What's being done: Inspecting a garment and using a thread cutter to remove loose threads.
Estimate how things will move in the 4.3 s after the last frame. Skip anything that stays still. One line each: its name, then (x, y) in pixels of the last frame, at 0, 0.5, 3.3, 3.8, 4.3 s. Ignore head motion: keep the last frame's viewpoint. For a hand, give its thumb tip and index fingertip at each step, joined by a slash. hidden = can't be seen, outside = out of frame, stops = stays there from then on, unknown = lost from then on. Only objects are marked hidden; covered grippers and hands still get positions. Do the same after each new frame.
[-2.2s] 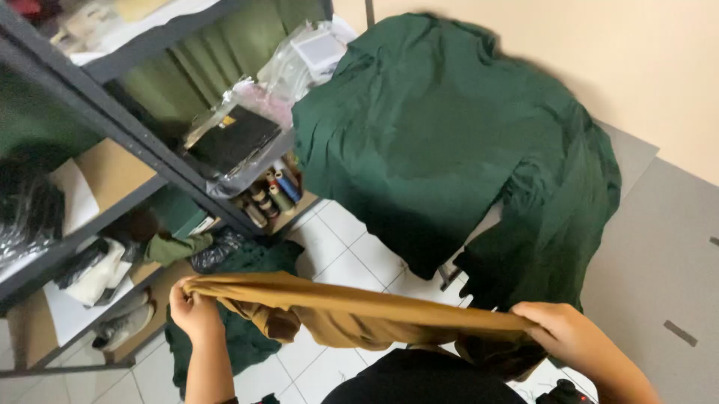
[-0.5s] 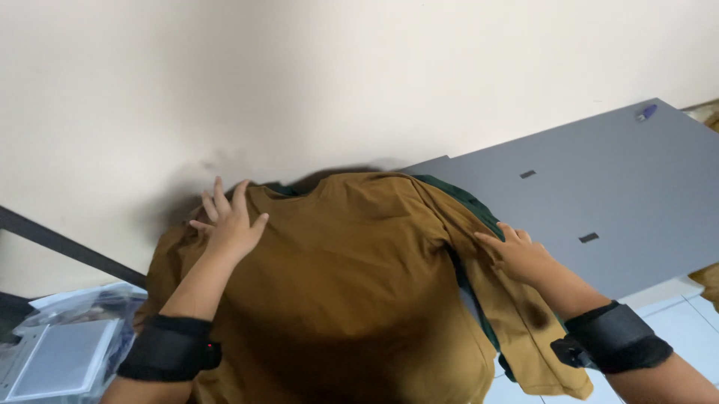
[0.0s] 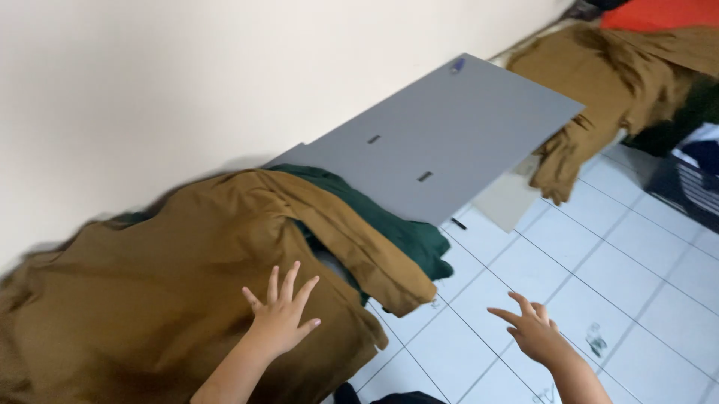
mustard brown long-sleeve shirt: (595, 90) (595, 90) (542, 47) (553, 38) (568, 39)
left hand: (316, 323)/(313, 278) (375, 241)/(352, 215) unknown
right hand: (509, 326)/(489, 312) outside (488, 86)/(475, 79) (491, 78)/(487, 72) (508, 76)/(506, 77)

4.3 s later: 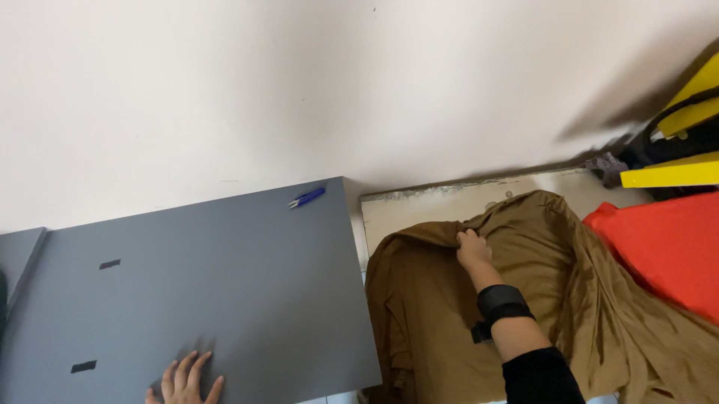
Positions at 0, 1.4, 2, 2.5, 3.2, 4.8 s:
mustard brown long-sleeve shirt: (506, 292) (474, 279) (461, 316) (500, 359) (505, 369) hidden
left hand: (218, 382)/(203, 357) (220, 383)/(205, 359) (220, 373)/(206, 350) (232, 374)/(218, 350) (230, 366)/(215, 343) (417, 353)/(429, 320)
right hand: (461, 244)/(459, 244) (393, 241)/(404, 239) (485, 306)/(491, 293) (504, 354)/(538, 335) (612, 303)/(612, 287) unknown

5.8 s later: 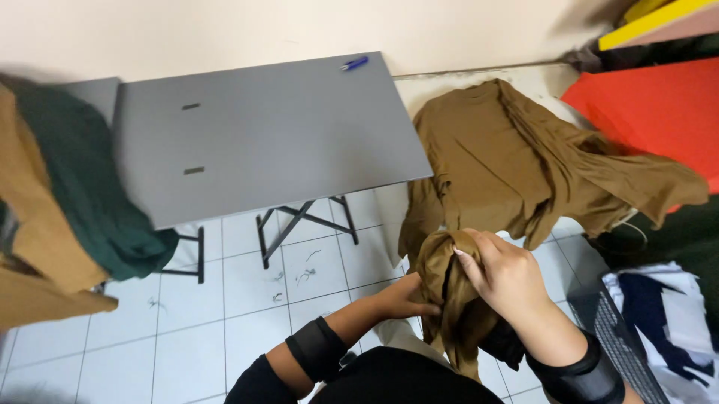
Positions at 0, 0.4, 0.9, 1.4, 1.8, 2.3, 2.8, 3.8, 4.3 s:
mustard brown long-sleeve shirt: (455, 297) (379, 279) (337, 282) (311, 249) (287, 205) (284, 98) (292, 172) (282, 180) (284, 178)
left hand: (432, 305)/(441, 271) (324, 254)/(324, 253) (276, 285)/(272, 270) (171, 306)/(170, 290) (111, 266)/(109, 247) (17, 53)/(26, 34) (150, 149)/(147, 144) (211, 235)/(207, 205) (208, 217)/(206, 183)
right hand: (461, 256)/(470, 233) (395, 273)/(391, 226) (389, 237)/(358, 216) (395, 157)/(369, 138) (412, 91)/(389, 72) outside (373, 109)/(369, 112) (384, 212)/(381, 186) (384, 207)/(379, 182)

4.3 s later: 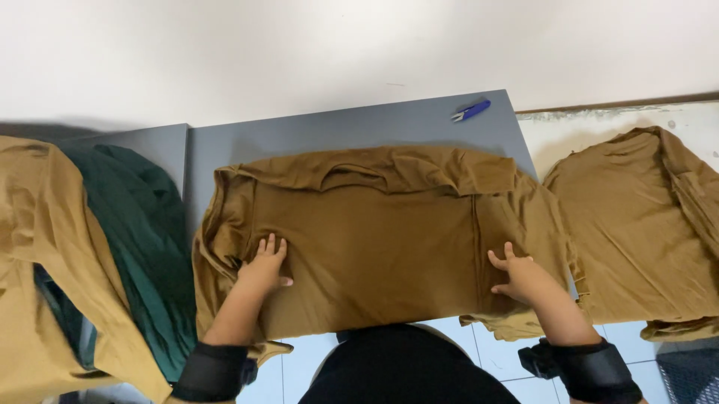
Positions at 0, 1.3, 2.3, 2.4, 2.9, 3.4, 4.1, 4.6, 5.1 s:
mustard brown long-sleeve shirt: (376, 241) (362, 217) (355, 211) (353, 208) (336, 222) (343, 213) (367, 233) (376, 229) (365, 235)
left hand: (289, 287)/(284, 239) (286, 300)/(277, 266) (275, 250)/(276, 223) (277, 269)/(279, 243) (262, 348)/(267, 343) (266, 313)/(242, 314) (247, 344)/(237, 340) (295, 373)/(296, 371) (263, 393)/(270, 373)
right hand: (495, 292)/(489, 253) (471, 222)/(458, 181) (445, 250)/(418, 222) (445, 245)/(416, 216) (480, 294)/(475, 288) (448, 316)/(451, 288) (556, 296)/(536, 287) (579, 278)/(566, 276) (544, 297)/(536, 292)

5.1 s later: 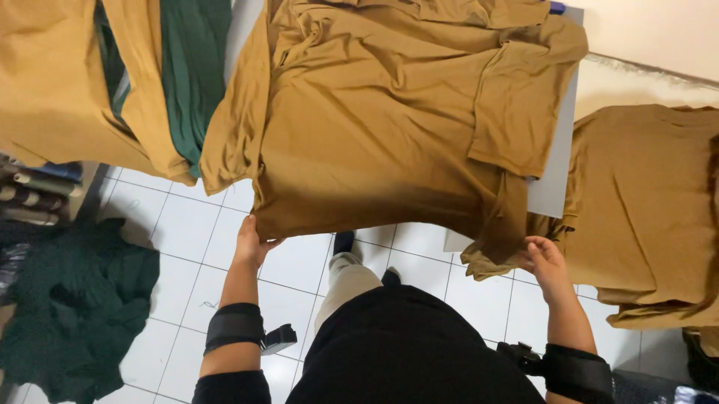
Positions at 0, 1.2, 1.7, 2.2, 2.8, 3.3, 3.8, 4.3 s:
mustard brown long-sleeve shirt: (388, 112) hidden hidden (395, 137) (387, 122) (370, 112) (392, 98) (392, 98)
blue thread cutter: (556, 8) (556, 8) (559, 11) (562, 14) (619, 86) (579, 183) (478, 193) (459, 246)
right hand: (533, 242)/(528, 238) (575, 48)/(573, 27) (559, 27)/(544, 17) (568, 25)/(564, 16) (616, 109)/(620, 105) (574, 195)/(566, 168) (503, 210)/(494, 185) (497, 278)/(492, 250)

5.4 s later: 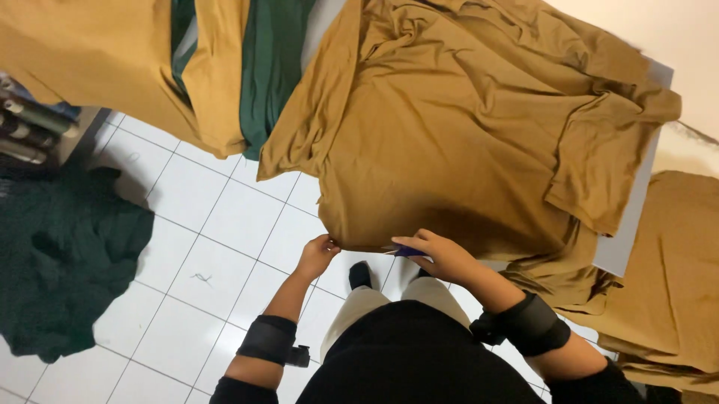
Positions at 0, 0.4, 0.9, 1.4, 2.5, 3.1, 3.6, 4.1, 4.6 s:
mustard brown long-sleeve shirt: (461, 123) (472, 109) (472, 109) (463, 117) hidden hidden (498, 136) (461, 162) (448, 178)
blue thread cutter: (407, 250) (402, 245) (449, 250) (504, 252) (631, 121) (670, 99) stops
left hand: (338, 249)/(336, 239) (341, 243)/(344, 239) (334, 245)/(319, 222) (326, 197)/(322, 196) unknown
right hand: (410, 258)/(395, 241) (411, 258)/(396, 241) (446, 264)/(437, 246) (496, 267)/(489, 247) (627, 133)/(631, 128) (605, 160)/(612, 143) (415, 271)/(426, 243) (431, 247)/(428, 239) (445, 251)/(439, 241)

